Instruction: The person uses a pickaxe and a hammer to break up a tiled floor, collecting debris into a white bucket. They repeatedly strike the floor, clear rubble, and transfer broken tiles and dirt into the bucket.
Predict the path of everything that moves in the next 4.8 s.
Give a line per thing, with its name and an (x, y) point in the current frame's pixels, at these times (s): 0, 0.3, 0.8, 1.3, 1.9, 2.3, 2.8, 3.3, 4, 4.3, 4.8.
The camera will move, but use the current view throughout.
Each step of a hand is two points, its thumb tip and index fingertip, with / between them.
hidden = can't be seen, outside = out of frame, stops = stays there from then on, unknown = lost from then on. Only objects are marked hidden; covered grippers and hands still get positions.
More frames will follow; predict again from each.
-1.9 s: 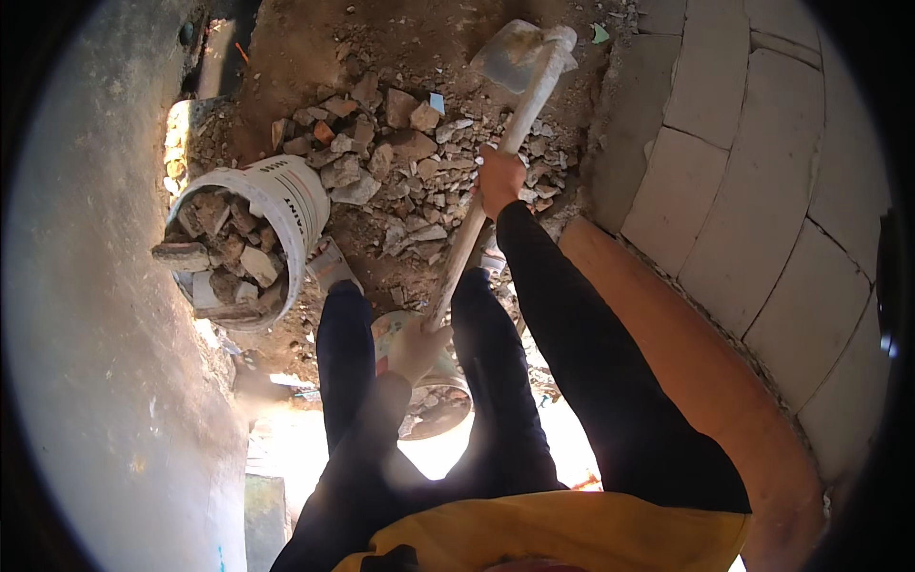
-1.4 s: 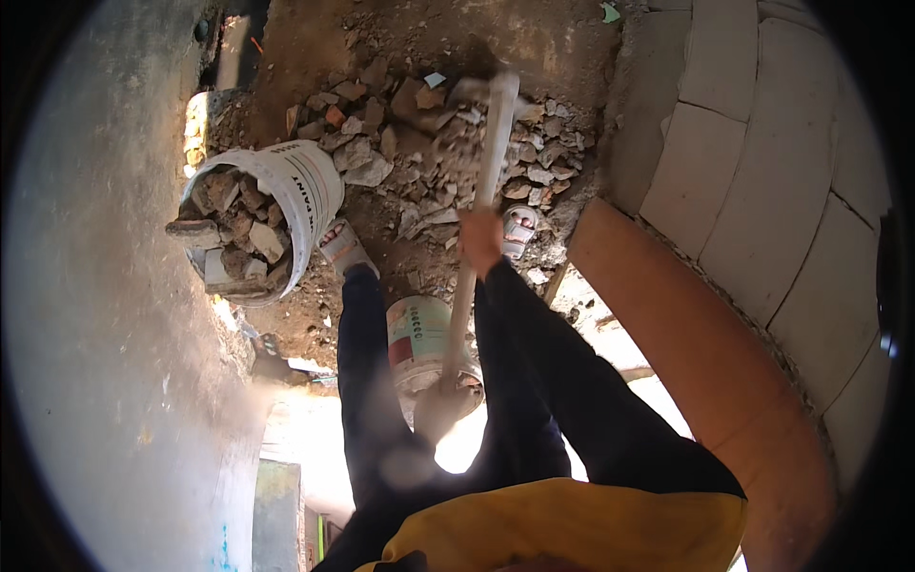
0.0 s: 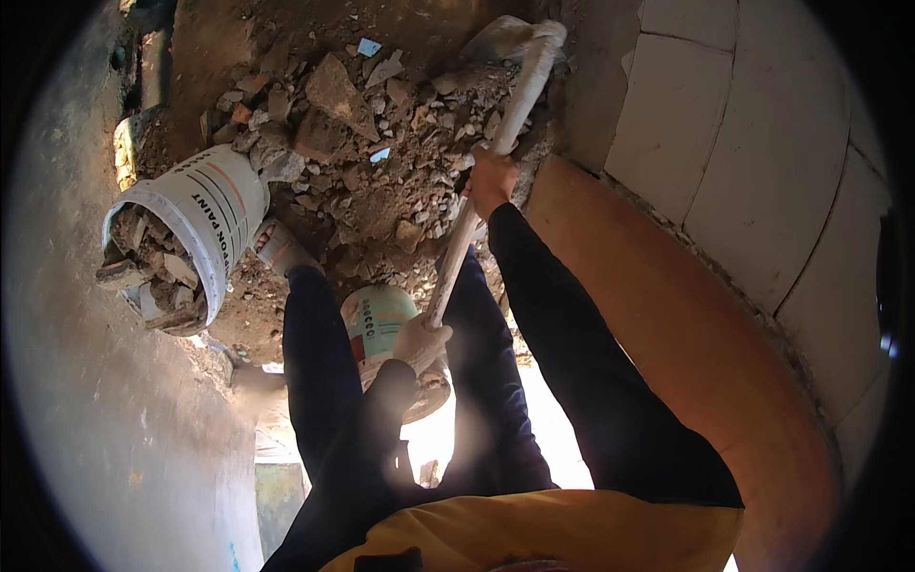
long wooden-handled hoe: (502, 146) (470, 192) (384, 103) (407, 167) (393, 184) (301, 50) (358, 153) (259, 31) (463, 147) (373, 92) (477, 167)
left hand: (445, 327)/(440, 328) (438, 393)/(434, 388) (357, 308)/(352, 308) (411, 380)/(401, 374) (414, 391)/(408, 387) (355, 264)/(349, 261) (452, 383)/(450, 381) (378, 239)/(374, 242) (451, 373)/(447, 365) (393, 294)/(391, 284) (423, 346)/(419, 341)
right hand: (474, 145)/(476, 158) (442, 206)/(444, 222) (356, 108)/(360, 126) (361, 209)/(376, 221) (357, 208)/(365, 221) (263, 62)/(283, 66) (345, 181)/(362, 177) (261, 41)/(267, 35) (417, 191)/(433, 198) (350, 100)/(362, 101) (433, 188)/(444, 195)

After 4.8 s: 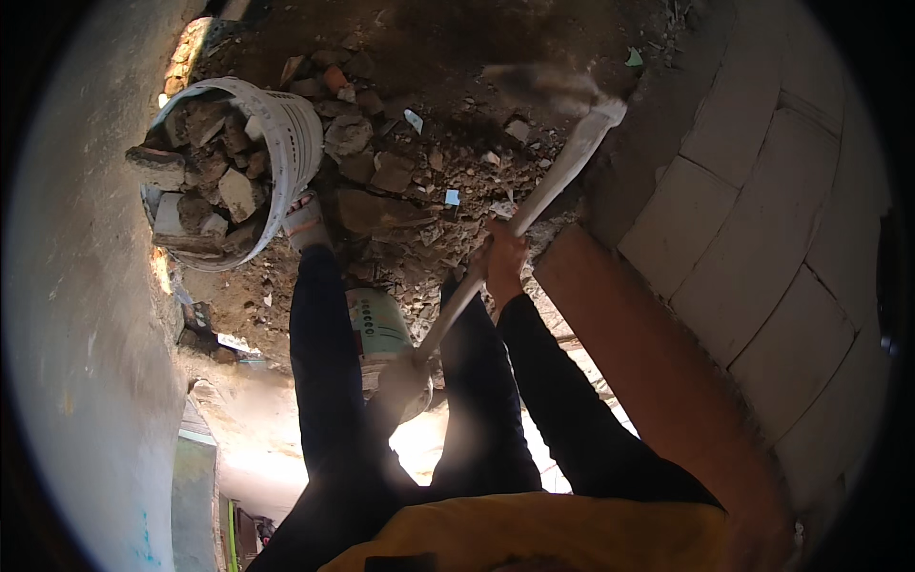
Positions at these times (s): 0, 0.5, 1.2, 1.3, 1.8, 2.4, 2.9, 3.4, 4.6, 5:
long wooden-handled hoe: (526, 214) (511, 248) (354, 119) (390, 142) (500, 241) (429, 48) (493, 213) (414, 123) (404, 112) (462, 153)
left hand: (424, 355)/(418, 350) (425, 387)/(414, 380) (445, 295)/(430, 296) (472, 328)/(458, 328) (491, 457)/(483, 444) (460, 259)/(450, 254) (470, 415)/(460, 398) (419, 329)/(411, 329) (411, 308)/(408, 309) (436, 362)/(427, 354)
right hand: (489, 219)/(495, 228) (469, 274)/(468, 284) (339, 127)/(351, 113) (375, 152)/(390, 136) (463, 286)/(476, 277) (421, 64)/(434, 42) (449, 261)/(465, 259) (389, 152)/(392, 157) (381, 117)/(384, 128) (419, 183)/(427, 196)

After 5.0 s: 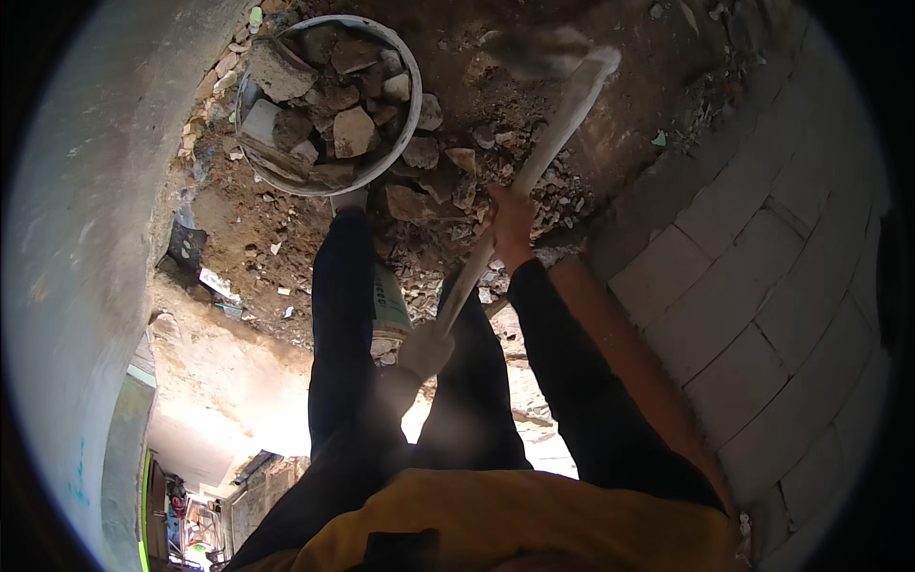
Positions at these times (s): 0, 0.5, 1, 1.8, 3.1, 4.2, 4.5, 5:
long wooden-handled hoe: (529, 174) (500, 228) (522, 14) (512, 226) (537, 186) (485, 239) (557, 255) (504, 283)
left hand: (451, 339)/(440, 331) (452, 397)/(444, 391) (495, 176)/(486, 181) (475, 408)/(465, 402) (466, 325)/(454, 323) (427, 405)/(417, 401) (459, 378)/(450, 367) (417, 400)/(408, 385)
right hand: (491, 185)/(493, 198) (469, 246)/(475, 251) (499, 15)/(499, 18) (474, 249)/(486, 253) (513, 185)/(513, 190) (462, 257)/(471, 256) (519, 260)/(523, 260) (470, 283)/(470, 286)

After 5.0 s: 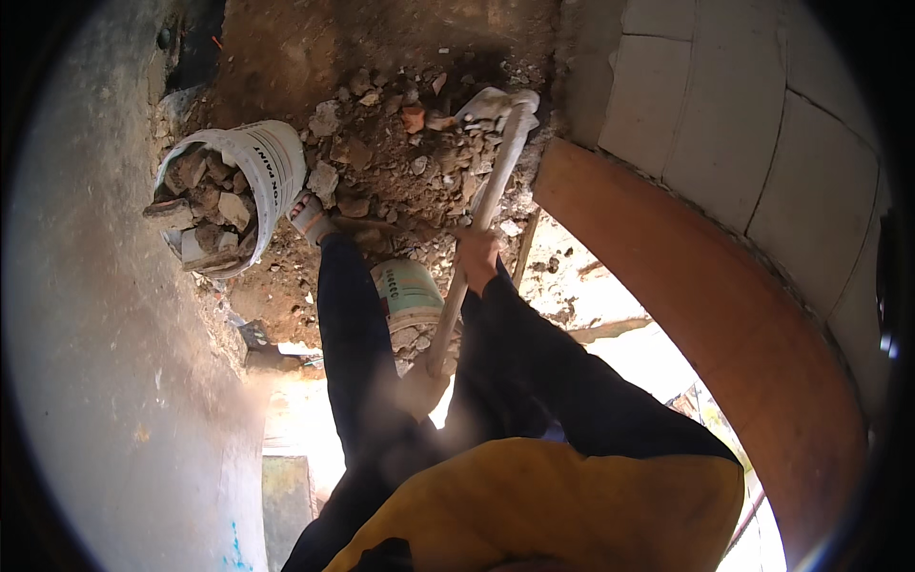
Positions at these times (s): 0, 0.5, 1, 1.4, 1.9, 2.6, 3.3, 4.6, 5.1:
long wooden-handled hoe: (485, 214) (530, 150) (462, 165) (478, 156) (494, 132) (582, 108) (498, 221) (571, 81) outside
left hand: (446, 375)/(438, 363) (484, 381)/(464, 358) (189, 365)/(190, 359) (209, 390)/(207, 383) (110, 343)/(113, 342) unknown
right hand: (457, 234)/(461, 235) (497, 155)/(512, 153) (498, 230)/(504, 205) (497, 201)/(501, 193) (525, 187)/(520, 181) (631, 207)/(616, 190) (515, 331)/(504, 332) (555, 54)/(607, 105) unknown

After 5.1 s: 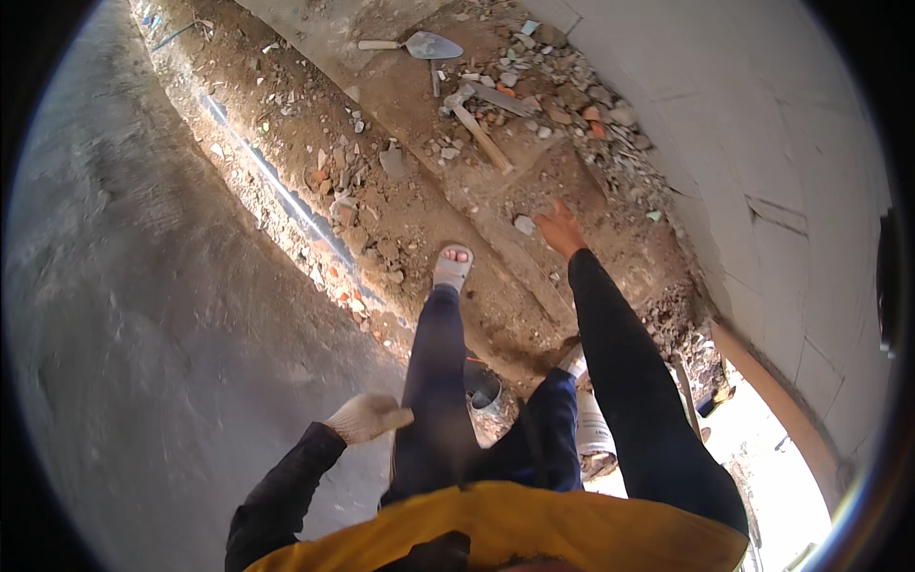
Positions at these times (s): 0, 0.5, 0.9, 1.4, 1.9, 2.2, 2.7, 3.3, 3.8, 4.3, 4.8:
wooden-handled hammer: (478, 132) (468, 131) (513, 272) (567, 286) (563, 260) (554, 261) (549, 269) (607, 345) (565, 301) (592, 344) (587, 327)
steel chisel: (435, 79) (435, 79) (427, 76) (418, 73) (410, 63) (407, 67) (394, 131) (536, 268) (541, 212) (547, 213) (543, 201)
left hand: (405, 419)/(393, 414) (393, 209)/(386, 204) (436, 106)/(435, 87) (420, 90)/(412, 80) (420, 79)/(398, 74) (414, 85)/(399, 91) (397, 124)/(392, 117) (502, 269)/(506, 272) (520, 214)/(520, 210) (531, 226)/(527, 218) (527, 211)/(514, 204)
right hand: (538, 217)/(555, 196) (483, 177)/(498, 161) (504, 334)/(513, 330) (558, 308)/(552, 310) (560, 281)/(547, 293) (555, 281)/(542, 296) (530, 274)/(524, 280) (592, 349)/(582, 356) (558, 319)/(555, 317) (580, 356)/(579, 363) (583, 339)/(577, 346)

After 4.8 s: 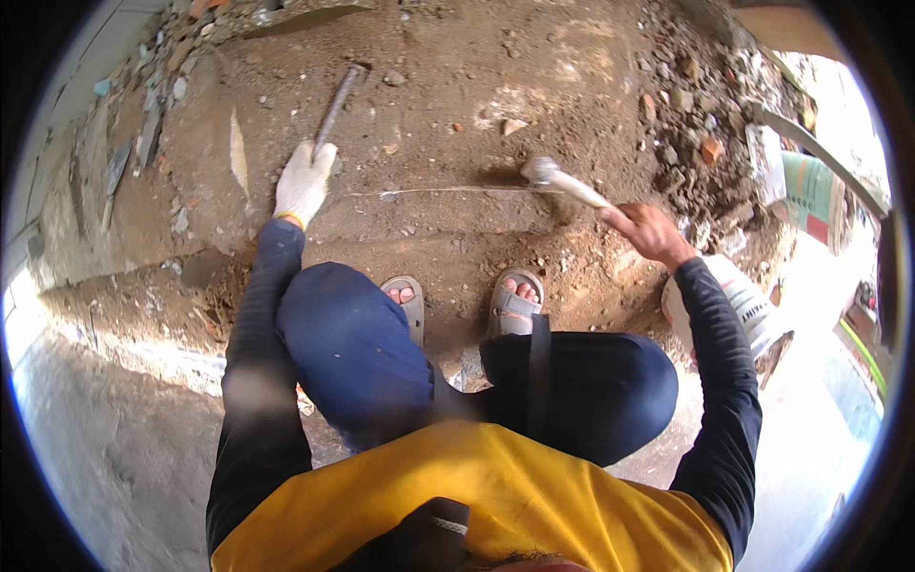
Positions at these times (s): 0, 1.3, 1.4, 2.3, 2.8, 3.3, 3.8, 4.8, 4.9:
wooden-handled hammer: (579, 192) (802, 322) (802, 315) (683, 200) (637, 195) (613, 206) hidden (645, 220) (652, 223)
steel chisel: (333, 114) (539, 123) (539, 126) (542, 157) (548, 148) (546, 141) (548, 143) (549, 162) (546, 163)
left hand: (328, 148)/(319, 157) (550, 141)/(545, 132) (543, 148)/(539, 139) (537, 184)/(537, 176) (539, 178)/(539, 170) (543, 173)/(543, 162) (542, 173)/(542, 166) (573, 164)/(563, 162) (576, 161)/(565, 161)
right hand: (600, 212)/(610, 224) (761, 342)/(756, 326) (767, 336)/(756, 315) (695, 274)/(644, 256) (650, 244)/(621, 262) (633, 195)/(615, 222) unknown

